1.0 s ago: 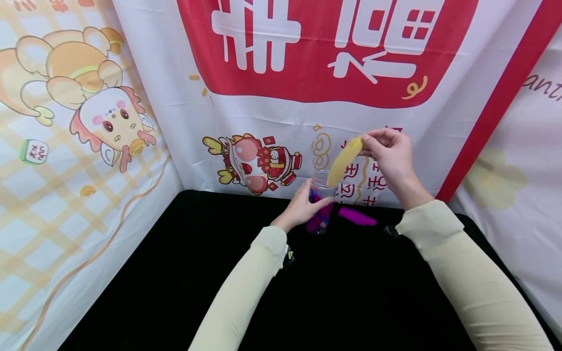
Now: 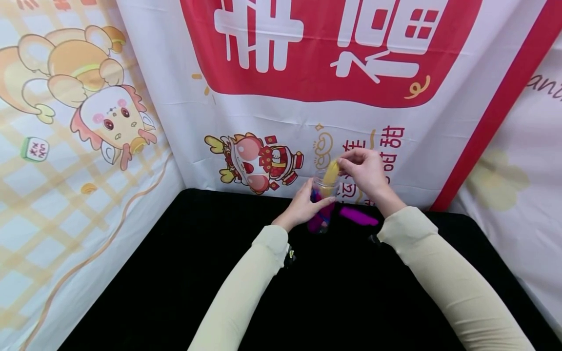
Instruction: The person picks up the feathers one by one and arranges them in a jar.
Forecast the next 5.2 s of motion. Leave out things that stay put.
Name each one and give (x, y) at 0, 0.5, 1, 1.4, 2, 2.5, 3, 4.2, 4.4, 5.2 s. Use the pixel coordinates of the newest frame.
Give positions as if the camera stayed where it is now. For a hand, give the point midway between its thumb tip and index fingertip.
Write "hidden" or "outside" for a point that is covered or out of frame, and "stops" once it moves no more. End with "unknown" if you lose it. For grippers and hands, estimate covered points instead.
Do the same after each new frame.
yellow feather: (330, 178) (321, 185) (326, 190) (325, 191) (324, 190) (326, 193) (316, 196) stops
purple feather: (358, 216) (358, 216) (358, 216) (358, 216) (358, 216) (358, 216) (358, 216) (358, 216) (358, 216) (347, 212)
right hand: (333, 159) (325, 169) (324, 170) (324, 171) (326, 169) (322, 175) (324, 173) (339, 189) (342, 194) (344, 208)

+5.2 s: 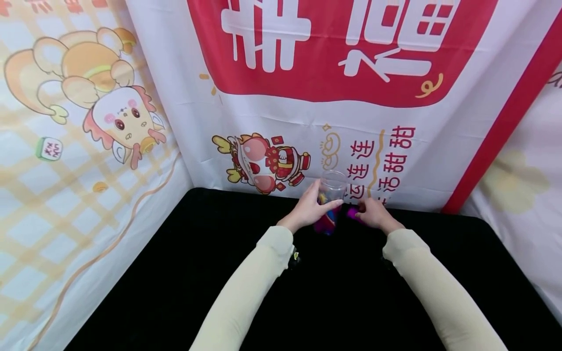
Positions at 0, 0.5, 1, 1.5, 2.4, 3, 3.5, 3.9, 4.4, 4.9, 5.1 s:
purple feather: (355, 214) (353, 215) (358, 216) (361, 214) (364, 193) (364, 175) (360, 166) (355, 157) (343, 160) (340, 170) (339, 172)
right hand: (351, 209) (350, 215) (351, 214) (356, 208) (364, 187) (364, 168) (360, 159) (355, 150) (343, 155) (340, 158) (339, 160)

